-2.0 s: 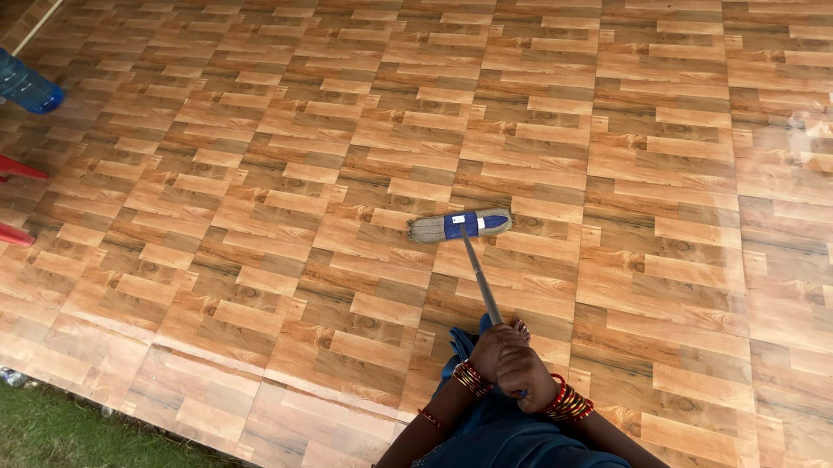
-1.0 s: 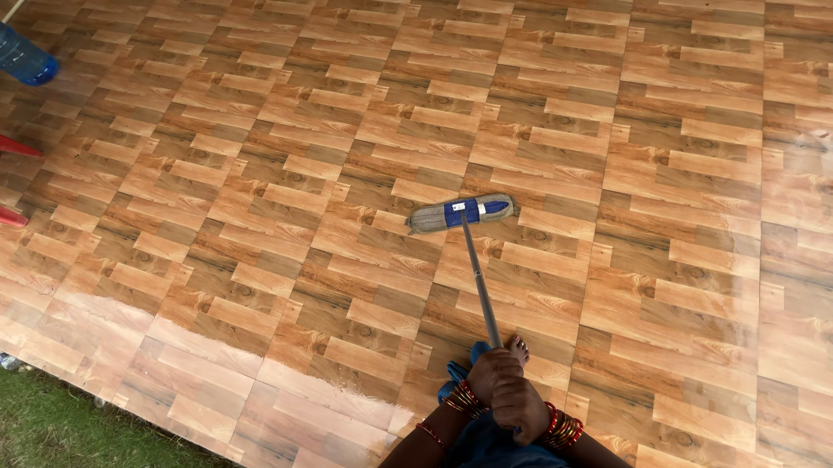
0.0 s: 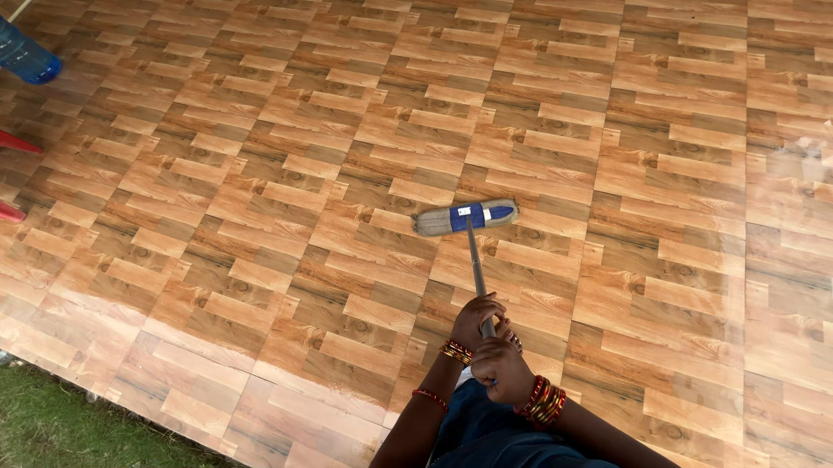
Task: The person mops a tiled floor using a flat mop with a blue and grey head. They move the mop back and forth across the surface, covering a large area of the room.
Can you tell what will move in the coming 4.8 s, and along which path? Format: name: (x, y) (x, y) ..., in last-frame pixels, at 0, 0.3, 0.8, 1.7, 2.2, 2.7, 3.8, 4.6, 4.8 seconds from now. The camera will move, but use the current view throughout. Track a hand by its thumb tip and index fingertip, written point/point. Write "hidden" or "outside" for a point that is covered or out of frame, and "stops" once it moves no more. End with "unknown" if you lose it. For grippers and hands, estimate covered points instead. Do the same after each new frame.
flat mop with blue and grey head: (469, 224) (467, 289) (469, 287) (487, 182) (490, 274) (500, 276) (500, 202) (459, 273) (462, 261)
left hand: (509, 322)/(502, 319) (508, 383)/(493, 386) (494, 404)/(489, 404) (497, 303)/(493, 291) (499, 402)/(488, 393) (516, 437)/(495, 426) (506, 341)/(495, 342) (482, 397)/(470, 403) (489, 390)/(476, 396)
right hand: (492, 388)/(498, 378) (481, 460)/(486, 452) outside (474, 342)/(484, 333) (454, 436)/(462, 434) outside (481, 382)/(489, 377) outside/(464, 456) outside/(467, 450)

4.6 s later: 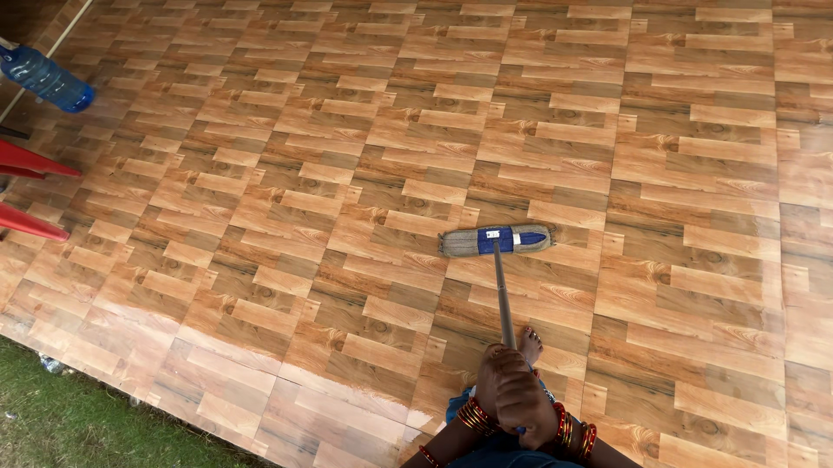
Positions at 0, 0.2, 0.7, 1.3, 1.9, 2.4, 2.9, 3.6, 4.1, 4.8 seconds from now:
flat mop with blue and grey head: (496, 247) (497, 236) (488, 168) (484, 196) (479, 246) (475, 215) (474, 192) (481, 278) (485, 261) (501, 157)
left hand: (529, 369)/(518, 377) (535, 363)/(523, 370) (530, 298)/(524, 304) (526, 320)/(510, 323) (537, 339)/(520, 354) (541, 337)/(523, 343) (539, 312)/(519, 319) (529, 370)/(505, 377) (534, 367)/(514, 378) (558, 279)/(542, 289)
right hand: (524, 444)/(520, 424) (524, 439)/(522, 419) (520, 344)/(525, 337) (506, 362)/(513, 357) (518, 395)/(531, 393) (537, 400)/(532, 385) (521, 360)/(532, 350) (495, 418)/(502, 410) (512, 432)/(521, 422) (539, 326)/(547, 314)

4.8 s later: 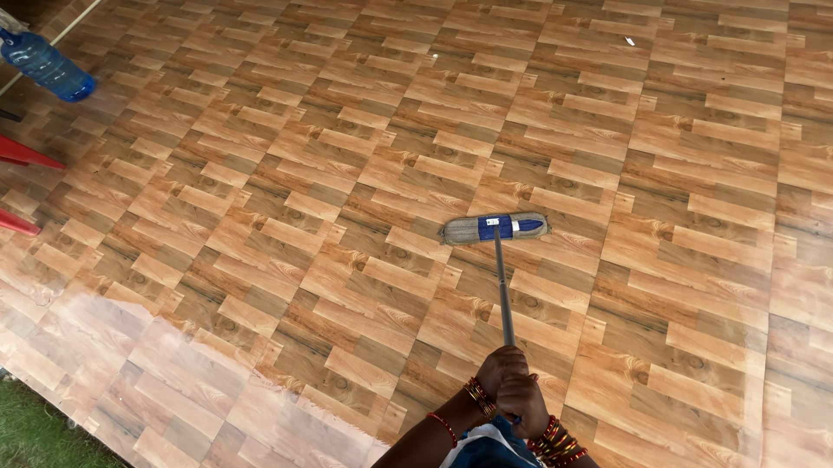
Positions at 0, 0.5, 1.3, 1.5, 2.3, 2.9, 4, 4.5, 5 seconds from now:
flat mop with blue and grey head: (497, 235) (499, 236) (490, 284) (495, 282) (511, 206) (519, 257) (491, 195) (504, 206) (538, 269)
left hand: (536, 371)/(518, 377) (534, 367)/(514, 367) (529, 415)/(505, 415) (532, 396)/(521, 411) (537, 345)/(530, 345) (570, 368)/(552, 369) (523, 335)/(510, 339) (532, 350)/(525, 348) (588, 415)/(578, 399)
right hand: (508, 424)/(518, 412) (504, 404)/(513, 398) (492, 457)/(502, 453) outside/(509, 461) (519, 381)/(527, 377) (540, 403)/(545, 402) (500, 378)/(506, 376) (512, 386)/(523, 383) (564, 445)/(585, 448)

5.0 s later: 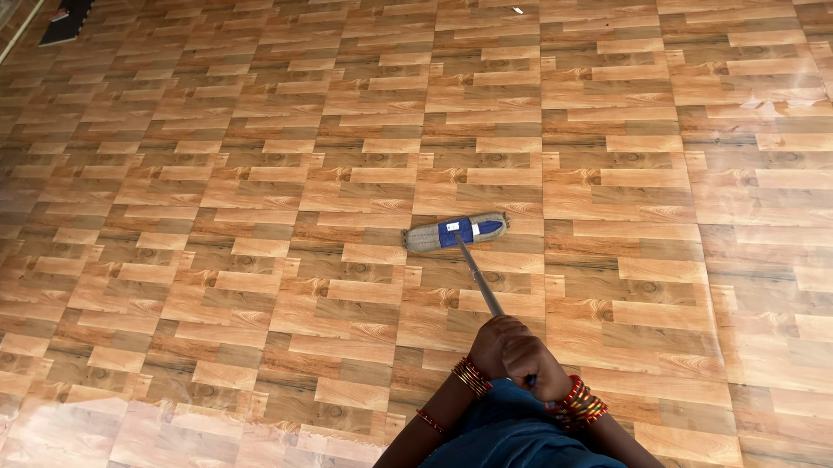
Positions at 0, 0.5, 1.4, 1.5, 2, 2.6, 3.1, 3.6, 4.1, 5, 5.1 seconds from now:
flat mop with blue and grey head: (458, 239) (460, 242) (427, 205) (427, 209) (412, 265) (398, 307) (362, 242) (362, 268) (383, 367) (394, 368) (383, 357)
left hand: (533, 351)/(522, 341) (532, 360)/(516, 358) (494, 337)/(484, 337) (495, 340)/(485, 339) (512, 382)/(501, 383) (519, 395)/(501, 401) (473, 344)/(466, 346) (478, 355)/(472, 357) (518, 452)/(506, 452) outside (520, 467)/(508, 467)
right hand: (518, 383)/(535, 379) (538, 418)/(544, 410) (479, 372)/(466, 367) (478, 373)/(466, 368) (495, 416)/(483, 418) (505, 444)/(487, 438) (469, 381)/(463, 385) (470, 395)/(467, 399) outside outside outside

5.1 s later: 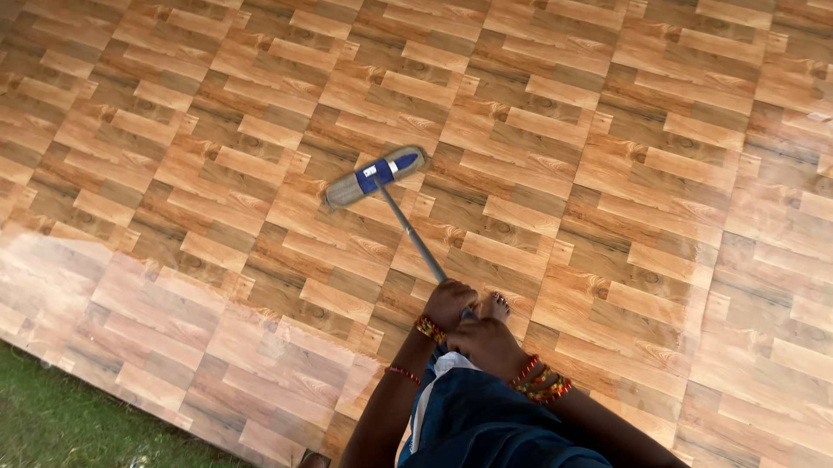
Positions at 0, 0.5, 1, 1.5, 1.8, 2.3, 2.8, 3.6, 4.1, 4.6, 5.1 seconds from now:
flat mop with blue and grey head: (379, 183) (373, 183) (374, 186) (344, 138) (329, 105) (319, 82) (323, 91) (314, 72) (316, 94) (325, 89) (313, 76)
left hand: (478, 312)/(469, 309) (465, 300)/(457, 298) (462, 315)/(466, 280) (418, 264)/(405, 264) (396, 222)/(386, 220) (389, 194)/(380, 191) (403, 189)/(397, 184) (380, 173)/(371, 169) (383, 177)/(376, 175) (384, 187)/(373, 190) (381, 185)/(371, 186)
right hand: (464, 349)/(455, 351) (455, 330)/(443, 334) (455, 328)/(438, 326) (397, 294)/(390, 295) (376, 247)/(370, 248) (373, 205)/(361, 207) (385, 199)/(387, 192) (377, 188)/(376, 180) (372, 194)/(378, 185) (363, 213)/(372, 204) (371, 209)/(377, 201)

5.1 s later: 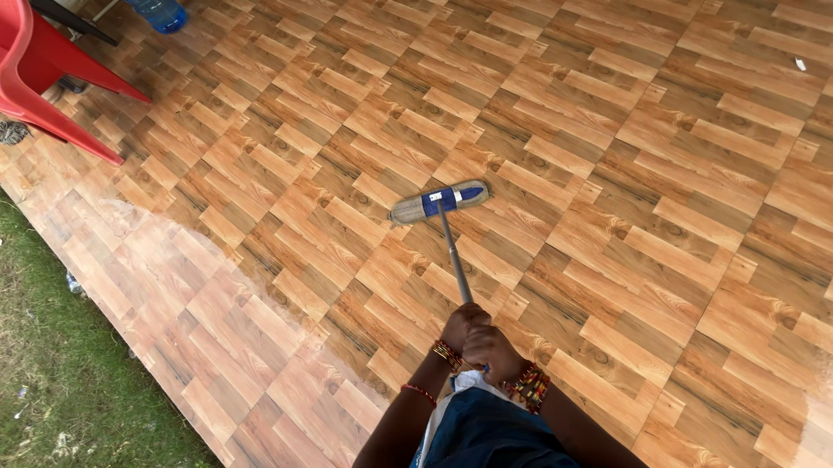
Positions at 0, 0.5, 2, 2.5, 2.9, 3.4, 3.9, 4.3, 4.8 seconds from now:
flat mop with blue and grey head: (441, 208) (434, 232) (392, 376) (376, 283) (370, 321) (351, 445) (353, 421) (358, 334) (361, 307)
left hand: (490, 332)/(479, 331) (486, 349)/(479, 340) outside (454, 416)/(442, 417) (447, 428)/(441, 424) outside outside outside (434, 417)/(426, 418)
right hand: (479, 370)/(488, 363) (476, 377)/(485, 370) outside outside/(446, 461) outside outside outside outside outside/(430, 465)

